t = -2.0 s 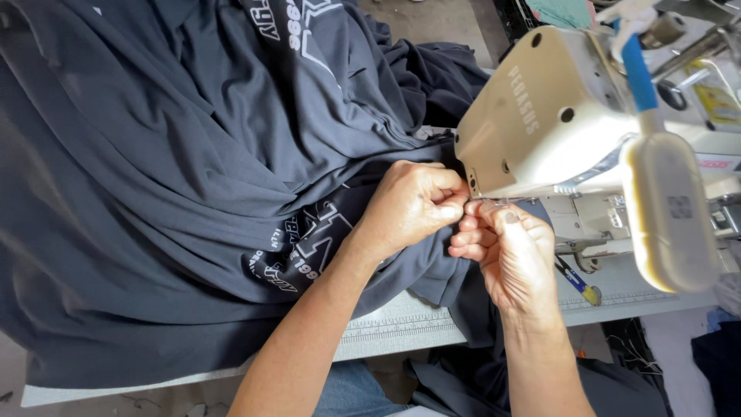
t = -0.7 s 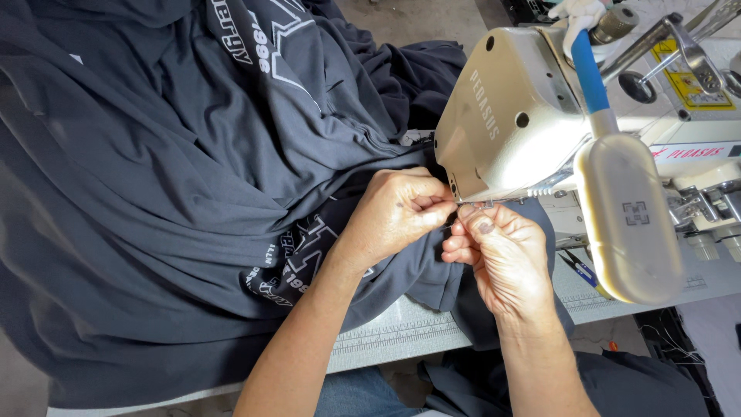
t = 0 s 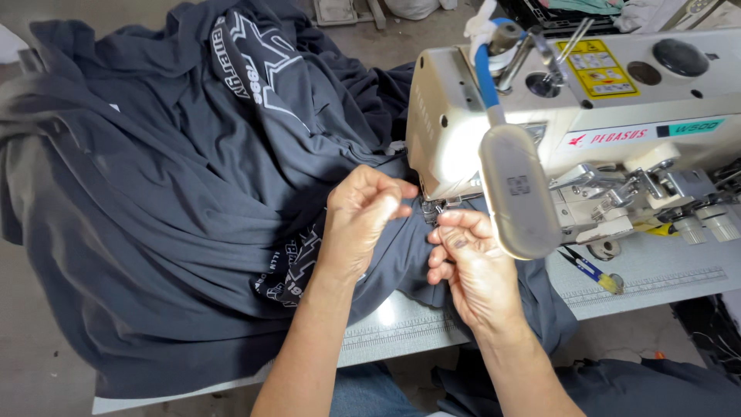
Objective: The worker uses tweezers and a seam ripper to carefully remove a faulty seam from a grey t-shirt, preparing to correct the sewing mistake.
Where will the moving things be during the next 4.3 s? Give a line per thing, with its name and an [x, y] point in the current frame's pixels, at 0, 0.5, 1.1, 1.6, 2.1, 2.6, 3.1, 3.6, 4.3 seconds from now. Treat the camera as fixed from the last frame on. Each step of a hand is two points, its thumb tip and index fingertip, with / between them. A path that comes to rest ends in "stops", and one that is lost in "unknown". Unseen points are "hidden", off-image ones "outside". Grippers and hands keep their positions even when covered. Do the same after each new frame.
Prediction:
blue and yellow thread snips: [591, 270] [591, 270] [591, 270] [591, 270] [591, 270] [591, 270] [591, 270] [547, 286] [456, 321]
left hand: [401, 200]/[401, 199] [392, 199]/[383, 207] [386, 256]/[378, 260] [393, 271]/[385, 277] [401, 280]/[389, 285] [475, 376]/[460, 375] [533, 339]/[530, 342] [458, 284]/[454, 296] [454, 279]/[430, 308]
right hand: [446, 231]/[444, 225] [460, 269]/[444, 248] [467, 234]/[474, 206] [464, 220]/[466, 212] [484, 218]/[486, 226] [457, 290]/[444, 272] [601, 366]/[581, 375] [616, 301]/[603, 267] [467, 302]/[452, 329]

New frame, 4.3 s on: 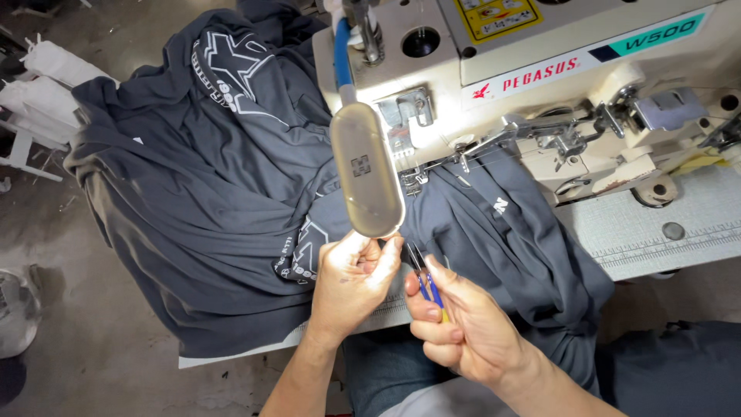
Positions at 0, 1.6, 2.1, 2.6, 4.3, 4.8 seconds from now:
blue and yellow thread snips: [428, 285] [602, 212] stops
right hand: [434, 266]/[411, 294] outside outside [603, 255]/[597, 263] unknown

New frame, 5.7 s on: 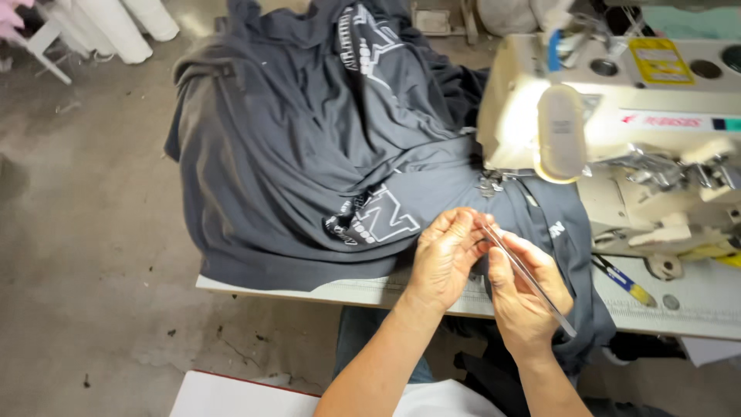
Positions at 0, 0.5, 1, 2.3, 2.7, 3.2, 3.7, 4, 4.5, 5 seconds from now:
long metal tweezers: [527, 278] [559, 281] [532, 281] [512, 271] [535, 259] [541, 235] [536, 215] [533, 216] [533, 218] [545, 215]
left hand: [468, 221]/[474, 221] [472, 226]/[479, 225] [464, 228]/[469, 227] [462, 229]/[469, 227] [452, 201]/[426, 173] [466, 196]/[471, 187] stops
right hand: [498, 260]/[510, 244] [519, 259]/[515, 252] [500, 258]/[502, 244] [486, 251]/[493, 241] [499, 236]/[508, 230] [507, 218]/[511, 213] [495, 210]/[504, 200] [487, 208]/[497, 198] stops

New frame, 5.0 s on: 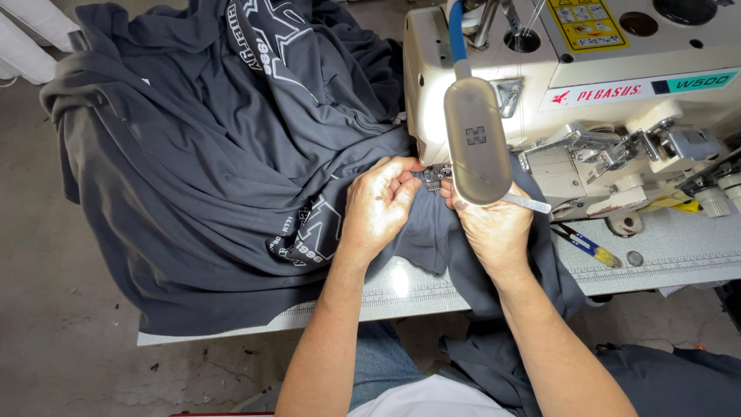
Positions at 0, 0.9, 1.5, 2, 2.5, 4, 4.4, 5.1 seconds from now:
long metal tweezers: [509, 198] [528, 187] [530, 180] [536, 187] [536, 198] [477, 224] stops
right hand: [450, 194]/[458, 184] [452, 183]/[461, 179] [452, 184]/[461, 182] [455, 177]/[459, 179] [452, 175]/[461, 176] [451, 197]/[453, 194] stops

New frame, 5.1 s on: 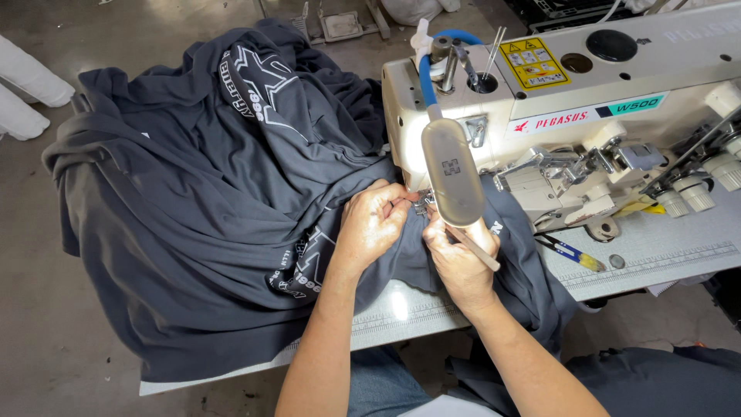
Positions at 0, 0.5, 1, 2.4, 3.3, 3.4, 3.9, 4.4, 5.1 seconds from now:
long metal tweezers: [465, 240] [466, 243] [465, 243] [467, 244] [459, 245] [466, 241] [532, 221] [504, 287] [567, 276]
left hand: [409, 211]/[417, 207] [412, 212]/[410, 218] [413, 212]/[413, 214] [406, 214]/[413, 206] [405, 214]/[411, 206] [406, 214]/[411, 206] [408, 239]/[418, 236] [471, 290]/[478, 282] [424, 257]/[422, 266]
right hand: [441, 219]/[443, 215] [446, 227]/[448, 231] [445, 225]/[449, 235] [437, 221]/[441, 212] [433, 225]/[433, 218] [436, 224]/[436, 217] [485, 225]/[472, 227] [480, 303]/[469, 304] [597, 289]/[589, 267]

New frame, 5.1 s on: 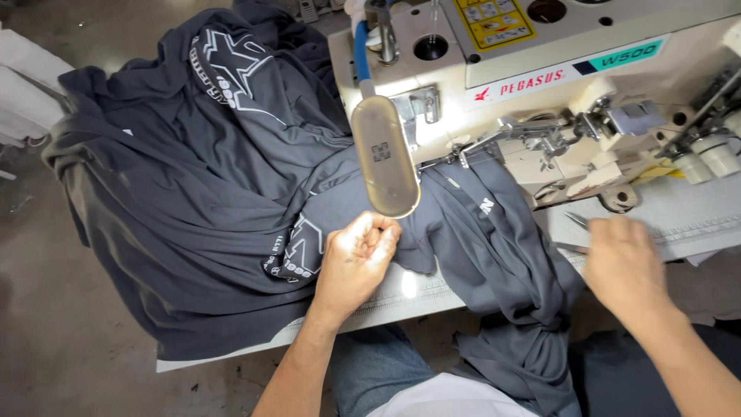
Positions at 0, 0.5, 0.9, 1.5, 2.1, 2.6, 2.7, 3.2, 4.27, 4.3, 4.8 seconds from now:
blue and yellow thread snips: [582, 222] [437, 292] [419, 274] [542, 252] [557, 225] stops
long metal tweezers: [574, 249] [464, 302] [441, 289] [586, 267] [621, 251] [502, 302] [470, 302] [439, 266] [455, 255] [456, 254] [477, 236]
left hand: [398, 237]/[396, 247] [401, 241]/[399, 248] [400, 247]/[401, 249] [399, 250]/[401, 251] [364, 235]/[370, 237] [380, 210]/[382, 206] [377, 210]/[381, 206] [377, 215]/[380, 208] [354, 229]/[357, 209] [348, 230]/[349, 211] [395, 195]/[361, 152]
right hand: [607, 264]/[599, 240] [442, 280]/[424, 304] [421, 255]/[406, 281] [549, 257]/[546, 249] [636, 262]/[619, 224] [452, 270]/[452, 254] [420, 273]/[417, 252] [398, 250]/[398, 229] [411, 233]/[411, 219] [411, 233]/[412, 218] [428, 217]/[436, 206]

